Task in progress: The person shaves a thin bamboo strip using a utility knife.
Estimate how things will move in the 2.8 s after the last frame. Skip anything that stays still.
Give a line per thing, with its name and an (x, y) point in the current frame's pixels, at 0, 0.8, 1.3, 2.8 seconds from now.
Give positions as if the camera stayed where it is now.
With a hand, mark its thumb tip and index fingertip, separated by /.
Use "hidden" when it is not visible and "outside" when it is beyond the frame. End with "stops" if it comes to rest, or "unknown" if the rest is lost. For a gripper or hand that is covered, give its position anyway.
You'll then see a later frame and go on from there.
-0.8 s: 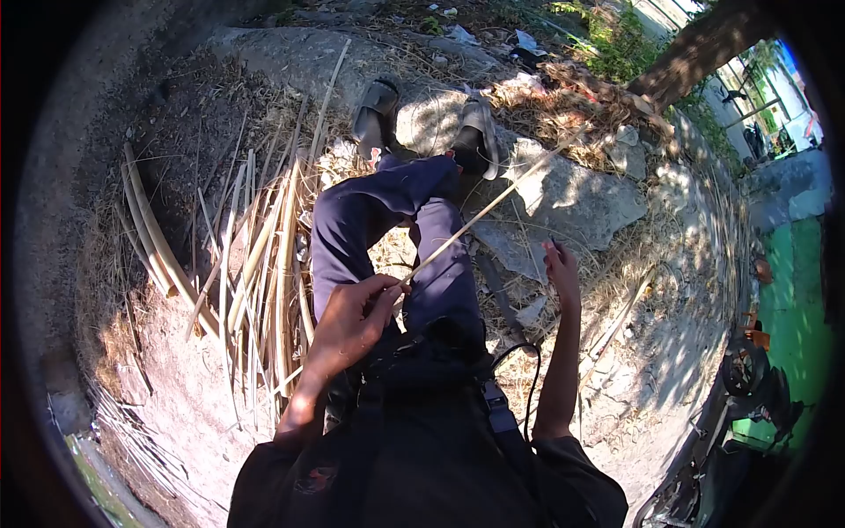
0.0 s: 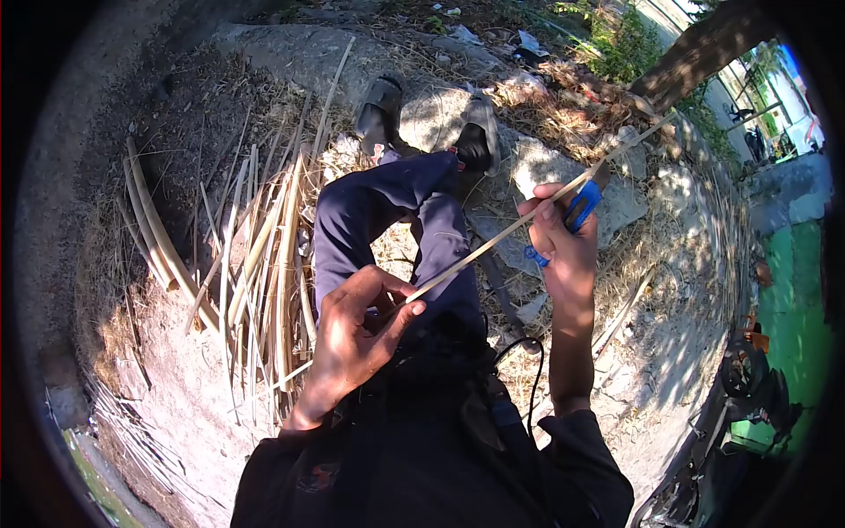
thin bamboo strip: (473, 256) (477, 246) (487, 238) (485, 259)
blue utility knife: (578, 209) (477, 275) (486, 270) (585, 223)
left hand: (420, 303)/(411, 294) (432, 300)/(420, 294) (427, 297)/(422, 297) (444, 286)/(439, 274)
right hand: (540, 206)/(535, 189) (458, 287)/(472, 260) (472, 275)/(480, 252) (543, 224)/(539, 206)

